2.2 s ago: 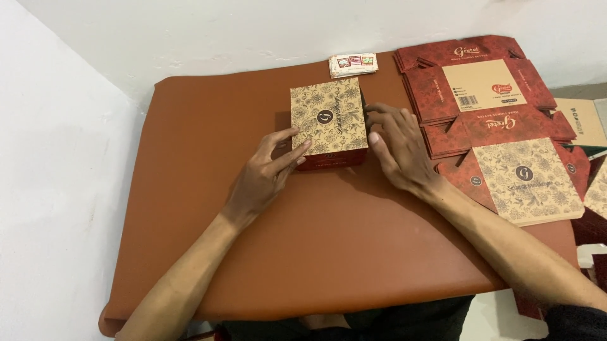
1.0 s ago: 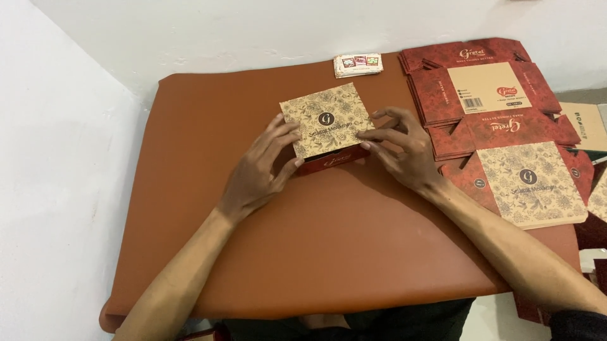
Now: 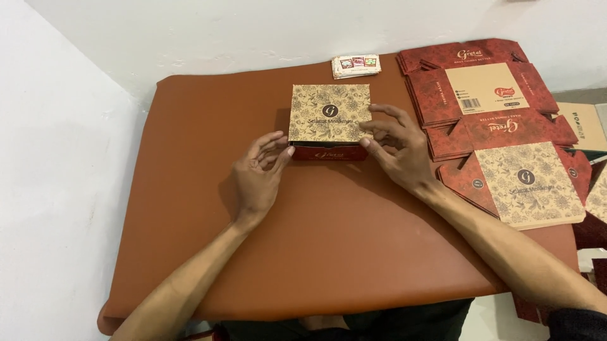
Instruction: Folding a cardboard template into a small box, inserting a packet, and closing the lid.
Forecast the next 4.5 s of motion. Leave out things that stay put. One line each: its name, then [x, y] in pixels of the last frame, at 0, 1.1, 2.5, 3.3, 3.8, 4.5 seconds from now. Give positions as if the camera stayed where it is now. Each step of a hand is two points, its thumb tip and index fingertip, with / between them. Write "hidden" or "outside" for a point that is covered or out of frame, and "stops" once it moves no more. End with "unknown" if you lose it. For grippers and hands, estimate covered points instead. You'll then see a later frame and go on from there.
left hand: [292, 151]/[282, 135] [292, 150]/[288, 144] [301, 156]/[295, 148] [293, 152]/[297, 140] [291, 151]/[295, 141] [301, 157]/[300, 146]
right hand: [363, 136]/[362, 123] [368, 129]/[373, 137] [353, 140]/[344, 154] [372, 129]/[373, 140] [362, 136]/[371, 129] [360, 140]/[358, 134]

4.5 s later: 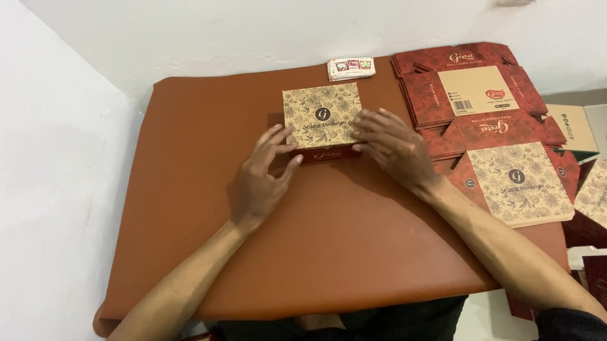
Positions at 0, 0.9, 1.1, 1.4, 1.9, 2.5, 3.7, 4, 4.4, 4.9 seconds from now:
folded red box with floral tan lid: [323, 120] [193, 94] [172, 95] [141, 109] [132, 102] stops
left hand: [299, 157]/[298, 146] [224, 122]/[216, 107] [195, 120]/[185, 108] [175, 126]/[162, 118] [163, 120]/[148, 101] [254, 136]/[231, 113] [254, 133]/[233, 113] stops
right hand: [357, 140]/[355, 134] [355, 145]/[351, 138] [355, 145]/[351, 141] [354, 147]/[350, 141] [357, 146]/[354, 137] [386, 129]/[394, 111] [413, 124]/[437, 116] [420, 117]/[429, 126] [427, 108]/[428, 117] [436, 85]/[462, 89]

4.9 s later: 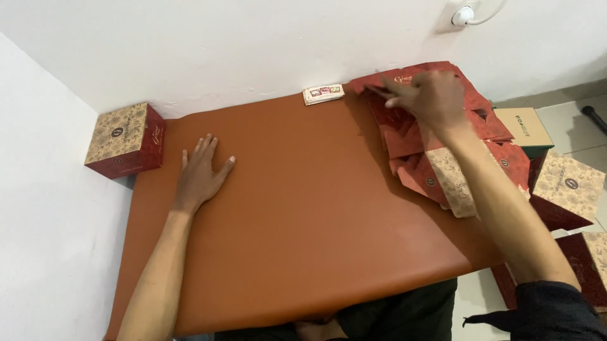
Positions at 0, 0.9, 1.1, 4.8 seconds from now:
flat die-cut cardboard box template: [436, 128] [415, 99] [411, 94] [280, 193]
left hand: [235, 156]/[216, 141] [233, 154]/[215, 137] [218, 146]/[212, 134] [256, 206]/[254, 170]

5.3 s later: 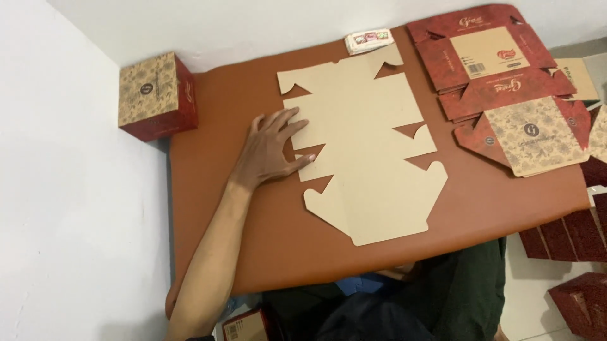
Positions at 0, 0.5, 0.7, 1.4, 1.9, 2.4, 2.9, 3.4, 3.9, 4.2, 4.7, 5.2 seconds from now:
flat die-cut cardboard box template: [358, 146] [362, 146] [361, 144] [355, 147] [351, 138] [346, 141] [347, 139] [346, 141] [347, 138] stops
left hand: [312, 159]/[307, 123] [311, 151]/[311, 123] [312, 149]/[312, 123] [321, 129]/[305, 96] [313, 128]/[297, 100] [311, 127]/[296, 98] [313, 125]/[297, 99] [314, 126]/[295, 101] [321, 129]/[297, 98] [318, 127]/[300, 97] [326, 135]/[302, 101] [328, 134]/[302, 100]

